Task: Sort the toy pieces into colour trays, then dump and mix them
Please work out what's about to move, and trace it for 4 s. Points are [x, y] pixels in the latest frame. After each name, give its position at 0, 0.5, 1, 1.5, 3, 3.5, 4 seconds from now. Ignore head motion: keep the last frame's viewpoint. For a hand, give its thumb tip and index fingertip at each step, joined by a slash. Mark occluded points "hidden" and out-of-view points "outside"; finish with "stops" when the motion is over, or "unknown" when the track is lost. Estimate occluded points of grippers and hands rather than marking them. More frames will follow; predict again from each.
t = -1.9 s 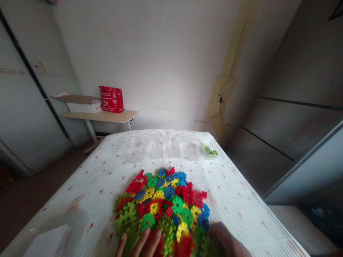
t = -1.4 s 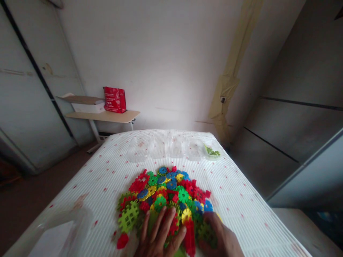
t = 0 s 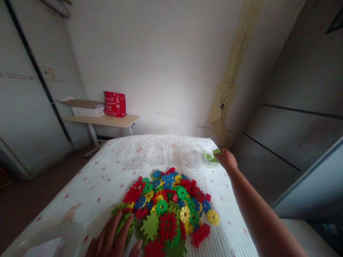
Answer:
light green lattice toy piece: [217, 152] [210, 159] [210, 159] [210, 159] hidden hidden hidden
light green lattice toy piece: hidden hidden [169, 217] [184, 201] hidden [209, 158] hidden
light green solid square toy piece: [151, 226] [151, 226] [151, 226] [151, 226] hidden [150, 239] [156, 234]
right hand: [215, 154]/[217, 152] [187, 211]/[179, 207] [182, 225]/[171, 220] [191, 198]/[187, 199] unknown

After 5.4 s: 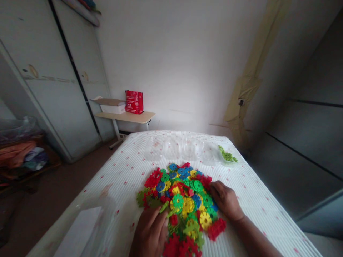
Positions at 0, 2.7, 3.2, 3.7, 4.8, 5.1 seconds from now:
pile of colourful toy pieces: [181, 203] [181, 203] [181, 203] [184, 202] [183, 194] [181, 190]
light green solid square toy piece: [163, 208] [223, 151] [222, 153] hidden hidden hidden
right hand: [212, 188]/[210, 190] [227, 155]/[226, 157] [193, 240]/[190, 238] [203, 245]/[201, 231] [190, 229]/[188, 198] [191, 198]/[190, 186]

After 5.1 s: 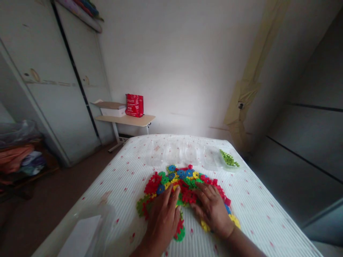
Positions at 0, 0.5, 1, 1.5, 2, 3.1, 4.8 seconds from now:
light green solid square toy piece: hidden [197, 222] [199, 206] [201, 193] [195, 200] [176, 194] [228, 158]
light green lattice toy piece: hidden hidden hidden [172, 206] [171, 206] [173, 198] [228, 159]
left hand: [175, 205]/[179, 188] [171, 216]/[173, 220] [176, 216]/[180, 216] [167, 202]/[171, 201] [166, 195]/[167, 198] [168, 199]/[167, 192] unknown
right hand: [194, 205]/[192, 193] [204, 196]/[202, 192] [196, 225]/[193, 225] [204, 186]/[203, 191] [198, 202]/[194, 191] [180, 196]/[183, 191] [232, 159]/[232, 158]

